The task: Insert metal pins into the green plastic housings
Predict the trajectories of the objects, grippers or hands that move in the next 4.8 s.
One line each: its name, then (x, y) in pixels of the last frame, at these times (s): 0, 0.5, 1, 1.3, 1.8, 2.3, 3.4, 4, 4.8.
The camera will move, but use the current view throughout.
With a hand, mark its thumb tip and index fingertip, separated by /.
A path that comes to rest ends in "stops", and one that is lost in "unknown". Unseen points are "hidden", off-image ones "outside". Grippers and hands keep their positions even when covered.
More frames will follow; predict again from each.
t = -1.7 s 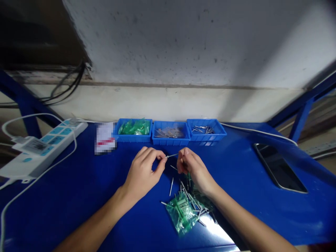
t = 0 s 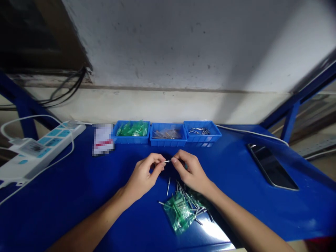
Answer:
thin metal pin: (167, 162) (204, 129) hidden hidden hidden hidden hidden hidden hidden
thin metal pin: (169, 186) (171, 189) (170, 161) (170, 161) (169, 160) (171, 165) (171, 168) (172, 169) (174, 168)
left hand: (163, 164)/(164, 161) (166, 182)/(169, 187) (165, 163)/(167, 163) (166, 168)/(168, 162) (163, 164)/(164, 165) (162, 167)/(165, 168) (164, 171)/(167, 168) (162, 168)/(165, 168) (162, 167)/(164, 170)
right hand: (173, 160)/(174, 167) (202, 134)/(202, 134) (176, 153)/(176, 167) (176, 154)/(178, 165) (176, 159)/(176, 162) (176, 166)/(180, 167) (177, 169)/(177, 171) (177, 173)/(177, 172) (178, 172)/(176, 171)

